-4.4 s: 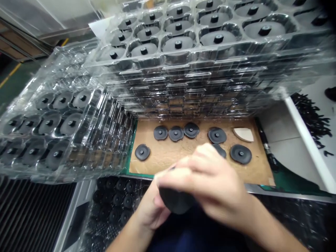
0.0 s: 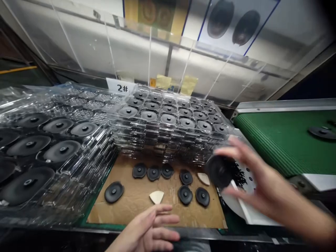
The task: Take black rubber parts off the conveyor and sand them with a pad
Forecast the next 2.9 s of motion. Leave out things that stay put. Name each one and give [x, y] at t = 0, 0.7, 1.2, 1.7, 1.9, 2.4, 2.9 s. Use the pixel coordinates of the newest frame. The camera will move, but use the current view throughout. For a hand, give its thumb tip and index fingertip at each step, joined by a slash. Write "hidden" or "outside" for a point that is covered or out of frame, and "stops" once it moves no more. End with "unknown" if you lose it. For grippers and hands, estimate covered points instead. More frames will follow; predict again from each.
black oval rubber part: [220, 171] [144, 213] [134, 199] [143, 196] [155, 199] [172, 208] hidden
cream wedge-shaped sanding pad: [156, 197] [156, 197] [156, 197] [163, 187] [154, 202] [183, 205] hidden
right hand: [224, 177]/[234, 134] [150, 246]/[152, 189] [161, 195]/[161, 189] [161, 191]/[157, 183] [159, 202]/[151, 194] [185, 210]/[174, 203] [170, 198]/[158, 200]

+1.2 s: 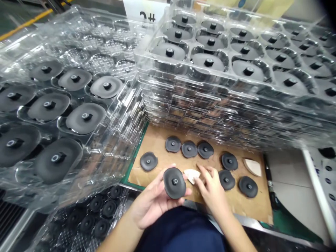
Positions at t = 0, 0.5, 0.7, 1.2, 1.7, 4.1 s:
black oval rubber part: [175, 183] [187, 185] [207, 197] [243, 226] hidden hidden
cream wedge-shaped sanding pad: [192, 175] [212, 177] [214, 213] [265, 231] hidden hidden
left hand: [166, 182]/[175, 167] [186, 194]/[183, 167] [216, 218]/[202, 176] outside/[228, 192] unknown
right hand: [198, 175]/[197, 167] [209, 181]/[202, 169] [225, 216]/[211, 201] [273, 243]/[253, 225] [260, 231]/[226, 218] [289, 240]/[266, 236]

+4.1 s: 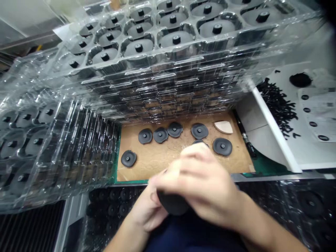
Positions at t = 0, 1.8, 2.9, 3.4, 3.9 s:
black oval rubber part: hidden hidden [152, 175] [143, 171] [149, 167]
cream wedge-shaped sanding pad: hidden hidden [194, 177] [180, 173] [134, 183]
right hand: [175, 176]/[163, 180] [153, 170]/[140, 173] [196, 173]/[190, 168] [179, 175]/[173, 171] [149, 186]/[136, 178]

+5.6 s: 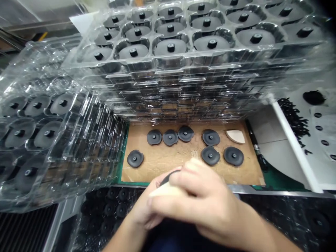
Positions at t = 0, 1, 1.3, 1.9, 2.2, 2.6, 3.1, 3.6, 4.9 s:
black oval rubber part: hidden [169, 198] [162, 181] [174, 194] [174, 190] [163, 182] [153, 181] [164, 190] hidden
cream wedge-shaped sanding pad: [164, 192] [182, 180] [184, 178] [170, 189] [193, 201] [188, 158] [184, 166] [160, 169] hidden
right hand: [173, 189]/[157, 196] [168, 183]/[151, 186] [184, 178]/[178, 177] [173, 197]/[159, 184] [197, 200]/[180, 195] [188, 158]/[180, 153] [184, 170]/[183, 162] [179, 174]/[168, 166] unknown

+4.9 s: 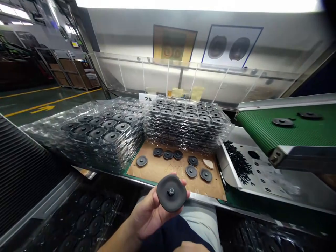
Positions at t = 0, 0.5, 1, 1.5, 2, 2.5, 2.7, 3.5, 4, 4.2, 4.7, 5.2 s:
black oval rubber part: [171, 193] [184, 180] [188, 155] [172, 191] [165, 171] [168, 155] [171, 151] [172, 150] [171, 156] [170, 157] [171, 158] [169, 167]
cream wedge-shaped sanding pad: hidden hidden [217, 205] [183, 183] [175, 176] [183, 183] [181, 152] [171, 150] [185, 157] [166, 157] [177, 161] hidden
left hand: [158, 194]/[172, 174] [177, 193]/[181, 165] [183, 150]/[184, 146] [166, 199]/[169, 172] [163, 178]/[164, 160] [164, 152]/[167, 152] [166, 149]/[170, 150] [169, 148]/[174, 151] [169, 154]/[173, 153] [170, 156]/[170, 155] [171, 157]/[172, 155] [171, 164]/[174, 160]

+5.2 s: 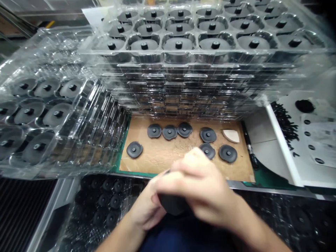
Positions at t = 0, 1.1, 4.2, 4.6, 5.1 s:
black oval rubber part: [173, 196] [171, 181] hidden hidden hidden
black oval rubber part: hidden hidden [269, 128] [183, 184] [164, 165]
left hand: [177, 190]/[180, 168] [176, 200]/[150, 150] unknown
right hand: [174, 177]/[158, 184] [185, 179]/[180, 171] [264, 142]/[273, 75] [175, 197]/[181, 160] [170, 176]/[172, 155]

